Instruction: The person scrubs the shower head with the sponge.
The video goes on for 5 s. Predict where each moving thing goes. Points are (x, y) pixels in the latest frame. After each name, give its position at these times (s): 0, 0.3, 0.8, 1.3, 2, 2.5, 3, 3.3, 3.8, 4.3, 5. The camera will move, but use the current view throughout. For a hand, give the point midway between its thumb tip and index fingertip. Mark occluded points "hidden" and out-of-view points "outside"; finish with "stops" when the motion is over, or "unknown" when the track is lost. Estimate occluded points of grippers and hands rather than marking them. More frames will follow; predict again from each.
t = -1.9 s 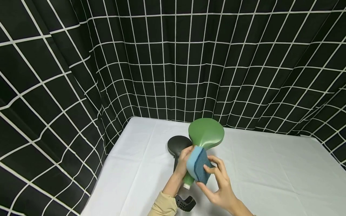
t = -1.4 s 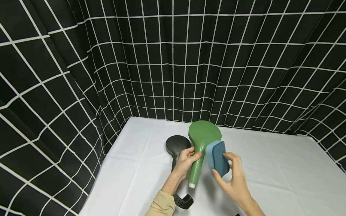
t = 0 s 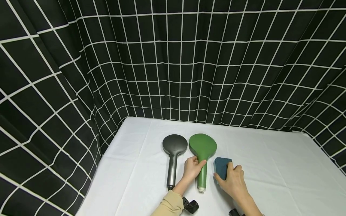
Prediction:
dark gray metallic shower head: (174, 152) (174, 152) (174, 150) (174, 152) (176, 146) (205, 129) (199, 144) (206, 130) (200, 144) (208, 126) (203, 132)
blue sponge: (222, 167) (222, 167) (220, 166) (221, 166) (219, 153) (191, 140) (211, 123) (190, 141) (216, 120) (195, 137) (190, 146)
left hand: (207, 160) (202, 157) (175, 152) (177, 163) (179, 154) (194, 153) (196, 155) (197, 153) (196, 155) (195, 153) (195, 153)
right hand: (226, 170) (226, 169) (225, 167) (225, 169) (222, 154) (194, 145) (211, 126) (194, 147) (217, 122) (200, 144) (196, 152)

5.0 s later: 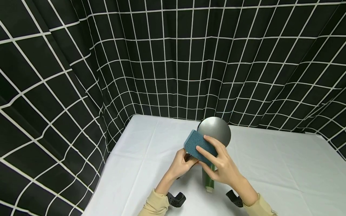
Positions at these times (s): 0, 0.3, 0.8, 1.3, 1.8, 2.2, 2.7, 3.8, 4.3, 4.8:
dark gray metallic shower head: (213, 132) (206, 142) (211, 129) (206, 140) (216, 128) (204, 142) (204, 144) (207, 142) (202, 142) (213, 147)
blue sponge: (199, 146) (227, 124) (202, 145) (232, 125) (210, 143) (225, 130) (222, 135) (229, 122) (224, 139) (238, 125)
right hand: (205, 152) (227, 129) (207, 151) (233, 129) (213, 152) (224, 140) (224, 142) (236, 123) (231, 143) (247, 126)

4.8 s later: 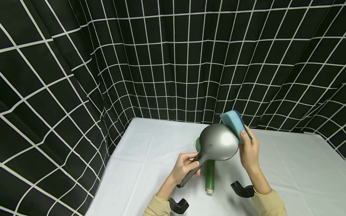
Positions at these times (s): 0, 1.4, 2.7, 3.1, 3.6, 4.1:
dark gray metallic shower head: (211, 148) (207, 146) (204, 148) (208, 144) (216, 134) (200, 153)
blue sponge: (235, 125) (232, 134) (220, 136) (232, 125) (203, 147) (210, 138)
left hand: (205, 159) (200, 155) stops
right hand: (245, 127) (239, 134) (223, 141) (233, 130) (207, 156) (212, 147)

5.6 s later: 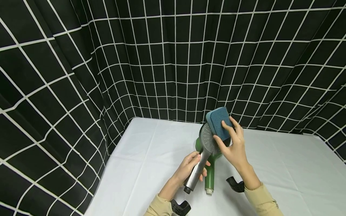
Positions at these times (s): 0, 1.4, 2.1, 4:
blue sponge: (220, 123) (224, 124) (227, 127) (192, 158)
right hand: (220, 132) (224, 131) (227, 134) (196, 167)

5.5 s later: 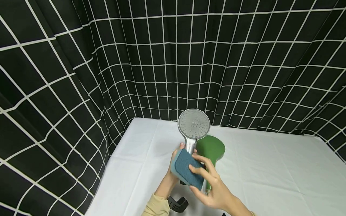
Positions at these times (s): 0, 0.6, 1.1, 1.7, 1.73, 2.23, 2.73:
blue sponge: (187, 168) (197, 158) (202, 150) (198, 169) (199, 166) (198, 166) (200, 157)
right hand: (192, 176) (201, 167) (206, 159) (203, 176) (204, 173) (201, 174) (205, 165)

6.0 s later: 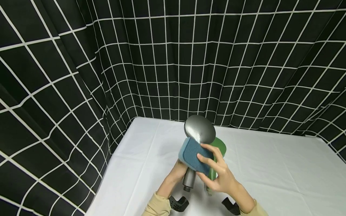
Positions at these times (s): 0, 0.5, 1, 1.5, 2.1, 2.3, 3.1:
dark gray metallic shower head: (199, 133) (196, 136) (201, 125) (196, 136) (199, 123) (196, 135) (200, 132)
blue sponge: (196, 155) (189, 168) (198, 146) (189, 175) (200, 146) (192, 170) (196, 157)
right hand: (200, 164) (194, 177) (202, 154) (195, 181) (204, 155) (197, 178) (201, 167)

